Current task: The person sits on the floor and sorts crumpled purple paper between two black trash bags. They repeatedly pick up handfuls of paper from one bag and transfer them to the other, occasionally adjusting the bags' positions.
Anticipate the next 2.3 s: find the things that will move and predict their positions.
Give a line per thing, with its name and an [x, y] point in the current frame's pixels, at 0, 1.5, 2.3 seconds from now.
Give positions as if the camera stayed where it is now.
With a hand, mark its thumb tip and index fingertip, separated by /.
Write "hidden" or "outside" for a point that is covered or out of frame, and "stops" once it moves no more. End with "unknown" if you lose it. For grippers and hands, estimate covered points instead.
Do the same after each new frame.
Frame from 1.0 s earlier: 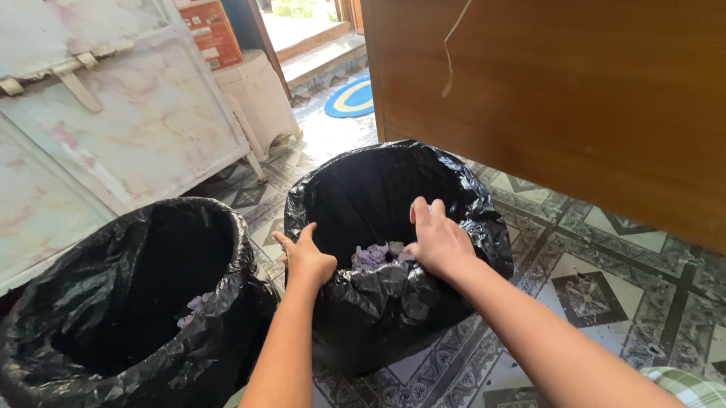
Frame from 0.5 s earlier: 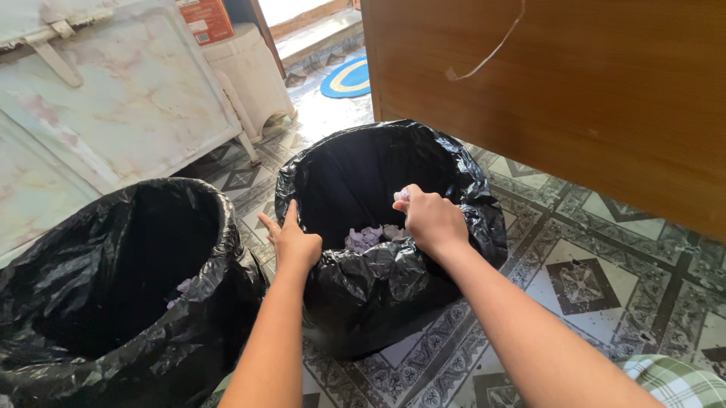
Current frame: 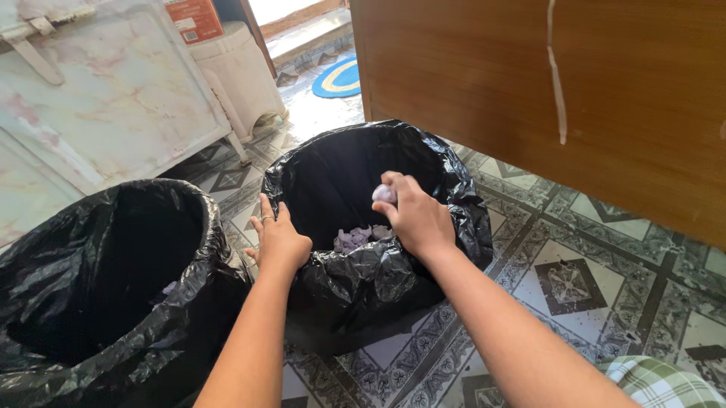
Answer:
bin lined with black trash bag: [113, 297] [128, 312] [93, 297]
left hand: [295, 247]/[279, 202] [15, 345]/outside outside
right hand: [376, 199]/[387, 179] [244, 242]/[258, 226] [184, 287]/[164, 272]

